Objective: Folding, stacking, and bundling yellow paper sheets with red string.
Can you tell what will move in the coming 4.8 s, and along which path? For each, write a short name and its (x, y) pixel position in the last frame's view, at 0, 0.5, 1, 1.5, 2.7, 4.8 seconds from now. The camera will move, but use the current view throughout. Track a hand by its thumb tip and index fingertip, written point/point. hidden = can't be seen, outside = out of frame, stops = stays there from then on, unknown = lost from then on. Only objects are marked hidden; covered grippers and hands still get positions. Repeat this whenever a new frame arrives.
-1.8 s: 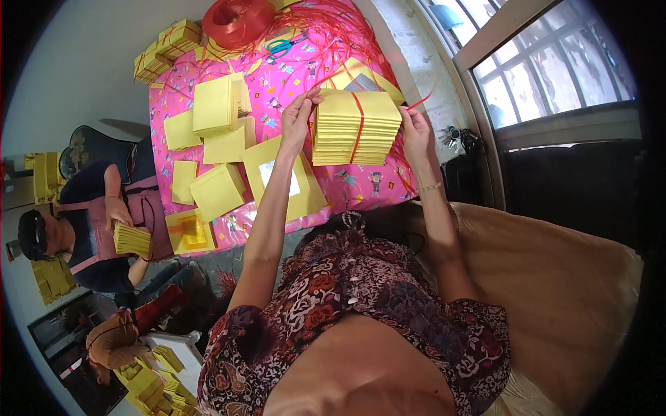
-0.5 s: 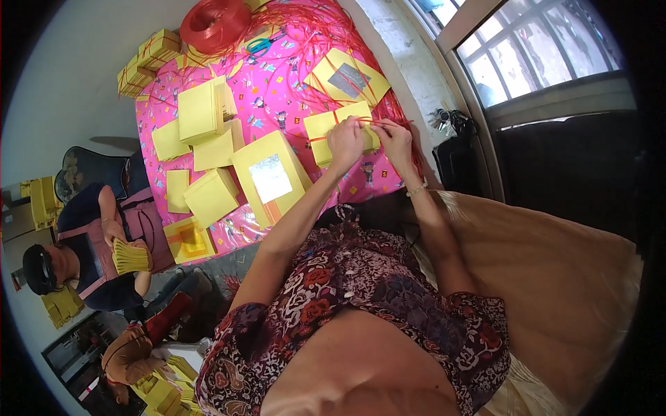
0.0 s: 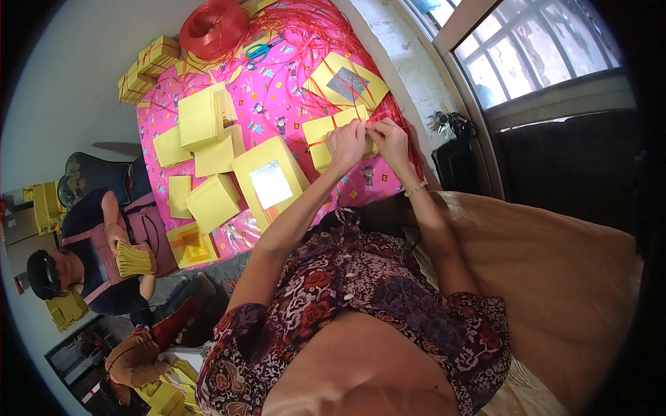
left hand: (366, 124)/(357, 130) (359, 120)/(357, 128) (362, 123)/(359, 125) (361, 123)/(359, 125) (353, 128)/(351, 127) (355, 132)/(353, 131)
right hand: (370, 131)/(371, 128) (368, 129)/(371, 124) (369, 127)/(372, 123) (366, 132)/(370, 122) (384, 128)/(385, 127) (377, 124)/(387, 125)

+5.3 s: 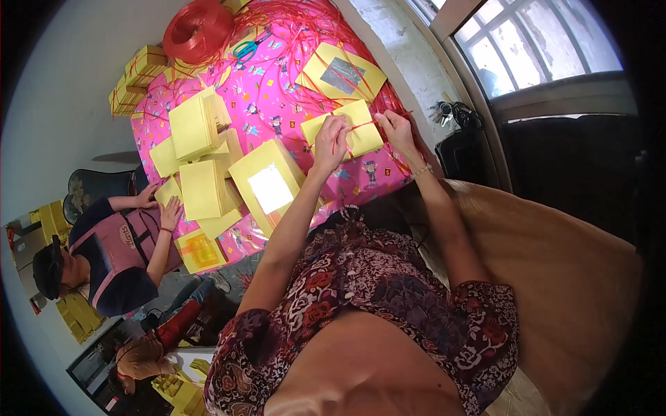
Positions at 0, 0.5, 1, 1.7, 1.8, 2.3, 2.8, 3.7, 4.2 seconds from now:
left hand: (348, 127)/(346, 126) (359, 124)/(359, 127) (364, 117)/(358, 118) (365, 120)/(362, 118) (366, 121)/(362, 119) (363, 125)/(359, 121) (363, 125)/(362, 122) (363, 125)/(360, 122) (358, 131)/(351, 127)
right hand: (376, 116)/(385, 125) (375, 117)/(383, 128) (370, 118)/(379, 116) (373, 122)/(379, 120) (374, 125)/(378, 122) (371, 125)/(374, 122) (370, 120)/(366, 115) (371, 123)/(373, 119) (373, 124)/(376, 120)

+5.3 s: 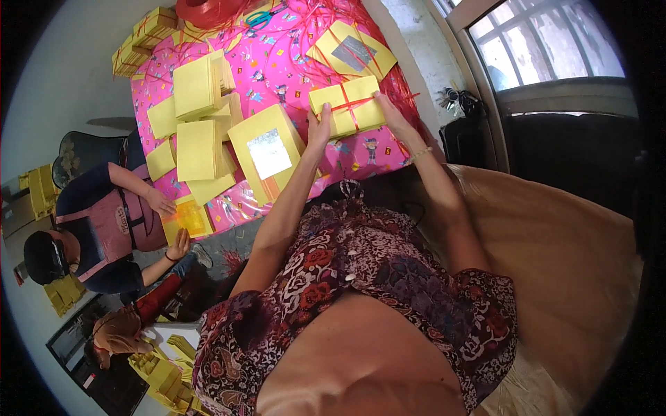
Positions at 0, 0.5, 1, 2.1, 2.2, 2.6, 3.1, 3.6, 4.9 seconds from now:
thick stack of folded yellow paper: (348, 107) (349, 101) (353, 130) (354, 135) (355, 137) (355, 135) stops
length of red plastic string: (349, 106) (352, 108) (354, 131) (355, 136) (355, 138) (356, 137) stops
left hand: (326, 103)/(313, 107) (331, 97)/(311, 86) (338, 130)/(316, 120) (332, 114)/(317, 105) (335, 114)/(321, 105) (341, 120)/(319, 107) (339, 145)/(313, 130) (339, 164)/(339, 158) (338, 139)/(322, 129)
right hand: (376, 93)/(370, 94) (382, 99)/(378, 90) (387, 114)/(386, 111) (372, 114)/(379, 107) (373, 119)/(381, 111) (369, 128)/(384, 113) (381, 141)/(398, 123) (365, 164)/(369, 161) (383, 135)/(384, 128)

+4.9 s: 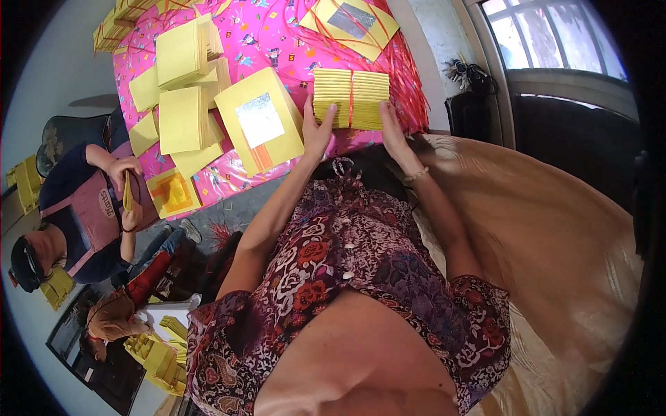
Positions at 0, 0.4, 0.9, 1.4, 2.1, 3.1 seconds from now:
thick stack of folded yellow paper: (351, 99) (348, 99) (343, 101) (347, 100) (348, 103) (346, 85)
length of red plastic string: (351, 99) (348, 99) (343, 101) (347, 100) (348, 103) (349, 84)
left hand: (332, 106)/(314, 95) (326, 102)/(309, 88) (310, 88)/(313, 85) (302, 69)/(325, 74) (302, 70)/(327, 79) (327, 79)/(317, 77)
right hand: (382, 103)/(382, 94) (387, 100)/(378, 94) (389, 93)/(370, 91) (394, 81)/(381, 75) (393, 89)/(371, 95) (376, 85)/(377, 72)

